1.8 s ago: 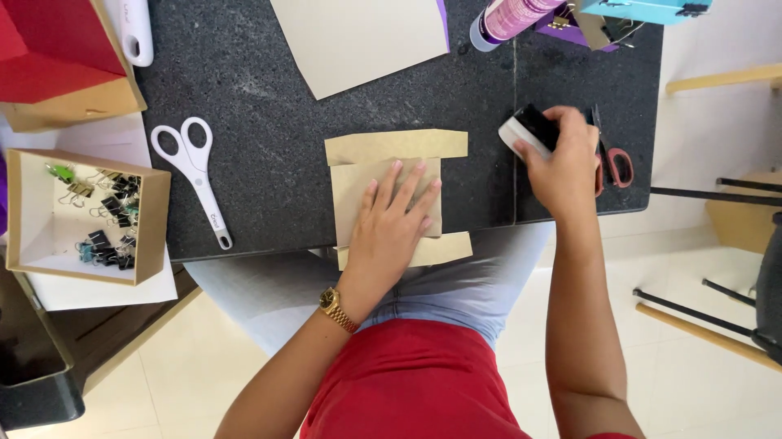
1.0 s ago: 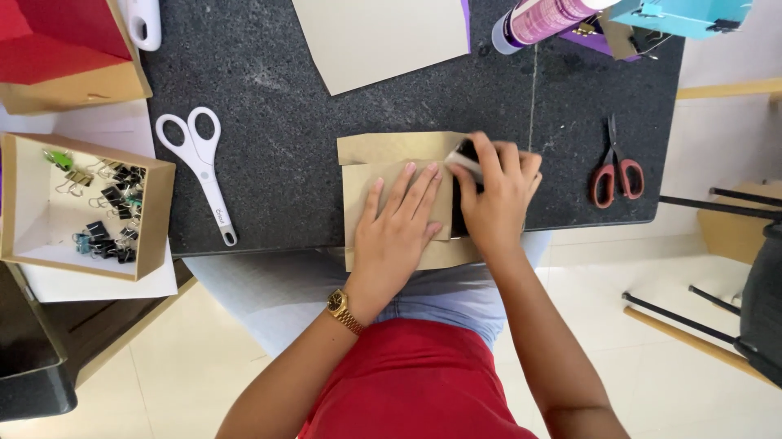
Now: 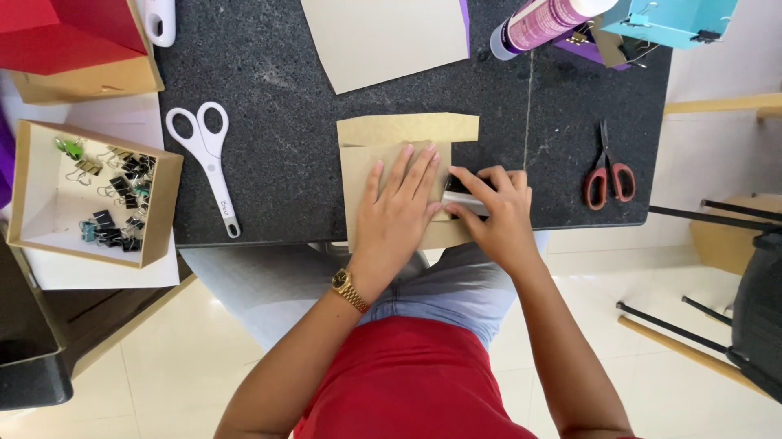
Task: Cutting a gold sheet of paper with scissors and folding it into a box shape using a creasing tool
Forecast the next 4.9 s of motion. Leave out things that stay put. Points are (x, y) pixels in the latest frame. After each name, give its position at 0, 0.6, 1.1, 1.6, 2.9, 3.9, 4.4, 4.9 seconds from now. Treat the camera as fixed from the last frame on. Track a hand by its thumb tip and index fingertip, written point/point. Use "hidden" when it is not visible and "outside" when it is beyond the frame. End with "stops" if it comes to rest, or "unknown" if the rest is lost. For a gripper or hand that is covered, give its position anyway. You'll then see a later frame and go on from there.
gold paper box template: (401, 179) (402, 182) (395, 195) (405, 194) (394, 176) (392, 178) (394, 180) (390, 199)
black and white creasing tool: (469, 198) (475, 177) (529, 147) (534, 153) (534, 153) (534, 153) (534, 153) (527, 155)
left hand: (440, 205)/(437, 157) (438, 207)/(438, 160) (446, 218)/(425, 159) (409, 251)/(427, 239) (421, 254)/(420, 220) (421, 249)/(432, 219) (416, 248)/(433, 219) (448, 244)/(443, 225)
right hand: (449, 206)/(451, 172) (453, 181)/(461, 150) (511, 159)/(543, 128) (488, 253)/(506, 223) (445, 213)/(454, 222) (440, 209)/(456, 214) (448, 242)/(454, 228) (504, 170)/(540, 139)

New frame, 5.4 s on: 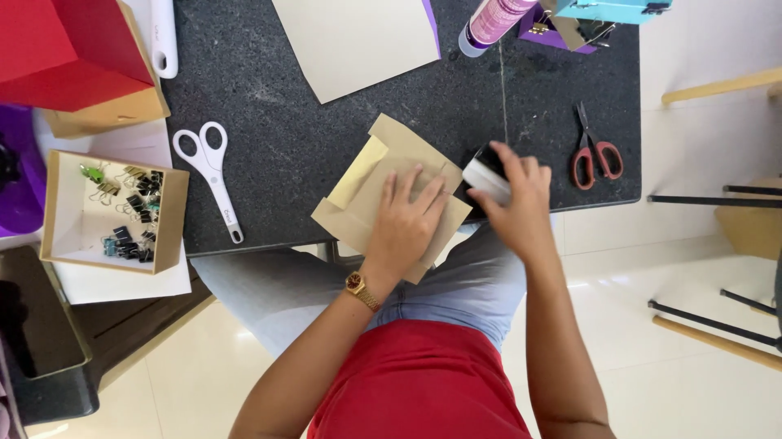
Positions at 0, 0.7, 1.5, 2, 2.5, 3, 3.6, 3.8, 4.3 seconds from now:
gold paper box template: (392, 199) (395, 195) (394, 198) (392, 202) (392, 171) (383, 173) (410, 182) (405, 173) (406, 168)
black and white creasing tool: (491, 176) (476, 185) (492, 158) (510, 156) (520, 173) stops
left hand: (440, 205)/(446, 192) (438, 205)/(445, 187) (439, 207)/(444, 190) (453, 196)/(441, 173) (425, 236)/(425, 226) (420, 228)/(428, 186) (425, 237)/(441, 205) (429, 225)/(441, 193) (431, 227)/(434, 198)
right hand: (470, 194)/(494, 144) (459, 190)/(469, 156) (473, 160)/(492, 128) (502, 162)/(529, 129) (447, 178)/(471, 127) (441, 205)/(464, 188) (462, 228)/(473, 225) (465, 215)/(474, 209) (443, 225)/(445, 209)

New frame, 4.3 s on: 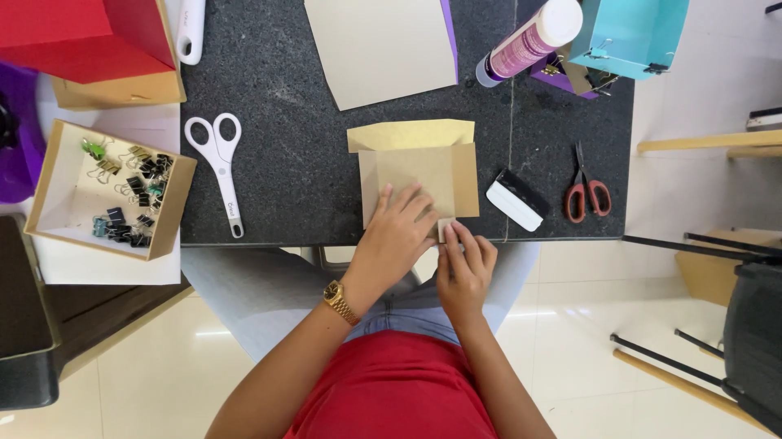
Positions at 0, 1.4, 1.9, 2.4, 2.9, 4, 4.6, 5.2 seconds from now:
gold paper box template: (414, 183) (416, 182) (414, 182) (413, 175) (413, 176) (416, 172) (417, 178) (381, 182)
black and white creasing tool: (518, 200) (518, 200) (518, 200) (518, 200) (493, 230) (478, 236) (535, 234) (534, 186)
left hand: (431, 242)/(438, 215) (433, 244)/(433, 225) (432, 243)/(435, 226) (434, 252)/(446, 224) (431, 251)/(447, 224) (425, 258)/(445, 227) (449, 254)/(429, 233) (351, 253)/(368, 229)
right hand: (444, 242)/(449, 226) (449, 251)/(443, 228) (450, 253)/(444, 232) (471, 242)/(470, 226) (492, 231)/(488, 224) (474, 237)/(455, 235) (535, 229)/(544, 219) (450, 224)/(447, 199)

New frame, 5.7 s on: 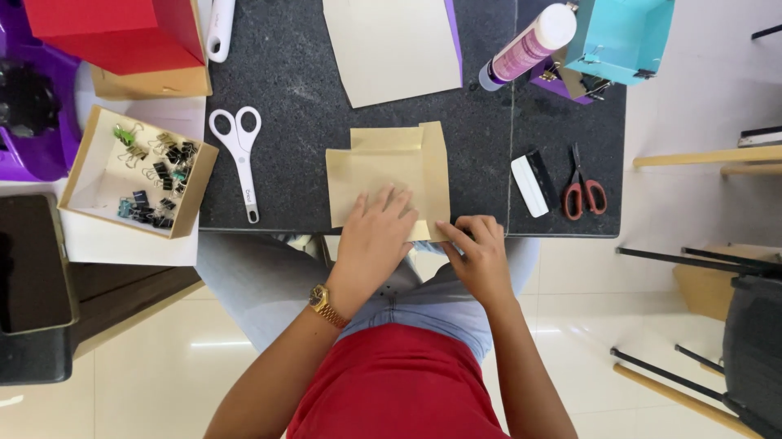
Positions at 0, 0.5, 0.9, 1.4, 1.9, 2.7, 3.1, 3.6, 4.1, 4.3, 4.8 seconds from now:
gold paper box template: (389, 185) (386, 184) (385, 184) (385, 183) (384, 183) (386, 182) (385, 182) (389, 194) (399, 206) (404, 207) (415, 209)
black and white creasing tool: (534, 183) (534, 183) (534, 183) (534, 183) (534, 183) (534, 183) (534, 183) (532, 185) (506, 189) (503, 201) (486, 199)
left hand: (407, 246)/(414, 214) (405, 232)/(408, 222) (406, 234)/(407, 225) (408, 237)/(410, 224) (404, 241)/(429, 213) (403, 237)/(416, 208) (404, 239)/(426, 211) (415, 238)/(436, 213) (438, 220)/(439, 208) (435, 200)/(442, 195) (439, 212)/(460, 194)
right hand: (445, 241)/(439, 222) (437, 218)/(440, 219) (436, 210)/(447, 220) (434, 209)/(448, 218) (433, 208)/(449, 218) (437, 233)/(435, 216) (434, 237)/(431, 216) (514, 194)/(537, 172) (496, 196)/(521, 169) (487, 199)/(515, 172) (473, 199)/(496, 173)

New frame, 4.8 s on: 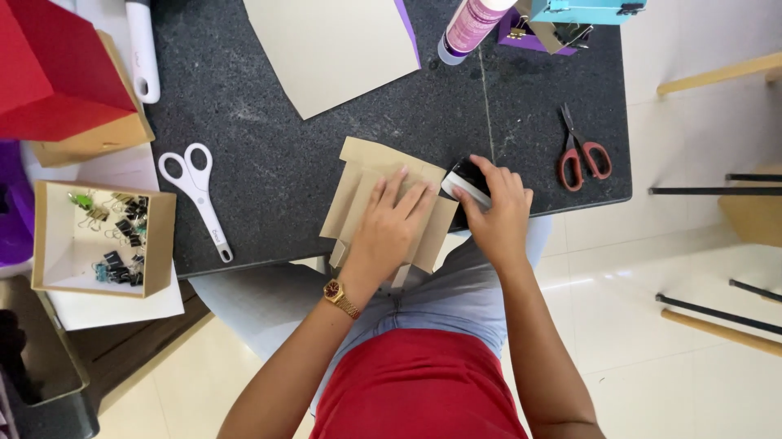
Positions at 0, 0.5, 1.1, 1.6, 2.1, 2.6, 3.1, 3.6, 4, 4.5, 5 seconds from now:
gold paper box template: (390, 213) (391, 210) (388, 207) (390, 212) (384, 207) (393, 196) (400, 193) (392, 183) (393, 178) stops
black and white creasing tool: (469, 185) (465, 186) (459, 180) (476, 143) (486, 151) stops
left hand: (416, 211)/(435, 188) (414, 216)/(434, 186) (416, 215)/(430, 187) (417, 219)/(428, 191) (449, 195)/(436, 185) (409, 258)/(402, 246) (406, 254)/(433, 231) (407, 245)/(434, 215) (405, 238)/(420, 204) (408, 244)/(416, 208) (411, 240)/(423, 209)
right hand: (453, 189)/(472, 156) (447, 190)/(459, 159) (442, 183)/(453, 151) (463, 142)/(484, 114) (498, 189)/(510, 177) (444, 223)/(473, 201) (457, 235)/(465, 237) (450, 223)/(451, 221) (441, 232)/(437, 223) stops

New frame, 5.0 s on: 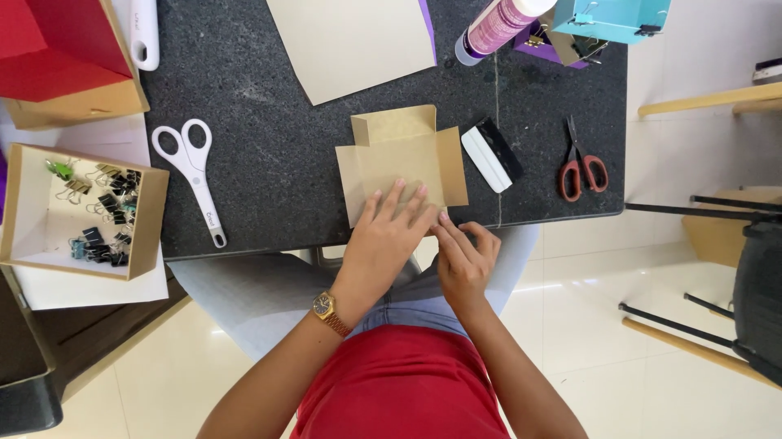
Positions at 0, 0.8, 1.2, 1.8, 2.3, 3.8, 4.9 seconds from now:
right hand: (442, 231)/(434, 224) (458, 219)/(458, 217) (456, 218)/(453, 217) (458, 218)/(454, 219) (457, 222)/(458, 212) (439, 223)/(437, 213) (431, 230)/(434, 217)

